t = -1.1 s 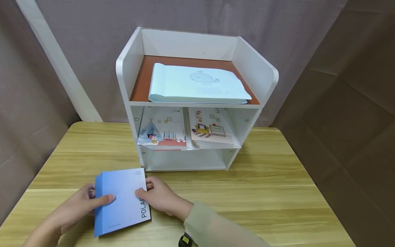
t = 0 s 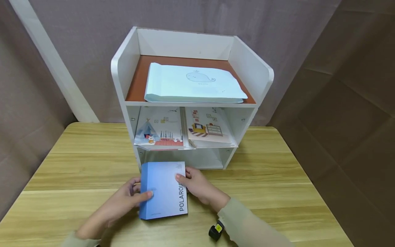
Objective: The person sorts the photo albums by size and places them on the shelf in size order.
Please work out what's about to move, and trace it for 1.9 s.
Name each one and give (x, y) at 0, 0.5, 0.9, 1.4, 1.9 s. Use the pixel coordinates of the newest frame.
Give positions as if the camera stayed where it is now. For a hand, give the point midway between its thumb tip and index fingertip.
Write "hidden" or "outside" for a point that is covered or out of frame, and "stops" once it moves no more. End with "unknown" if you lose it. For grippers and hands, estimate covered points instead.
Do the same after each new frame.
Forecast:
blue Polaroid photo album: (164, 189) (172, 176) (172, 171) (166, 163) (165, 158)
left hand: (157, 185) (164, 186) (164, 182) (162, 175) (161, 170)
right hand: (182, 172) (193, 162) (191, 162) (184, 175) (183, 172)

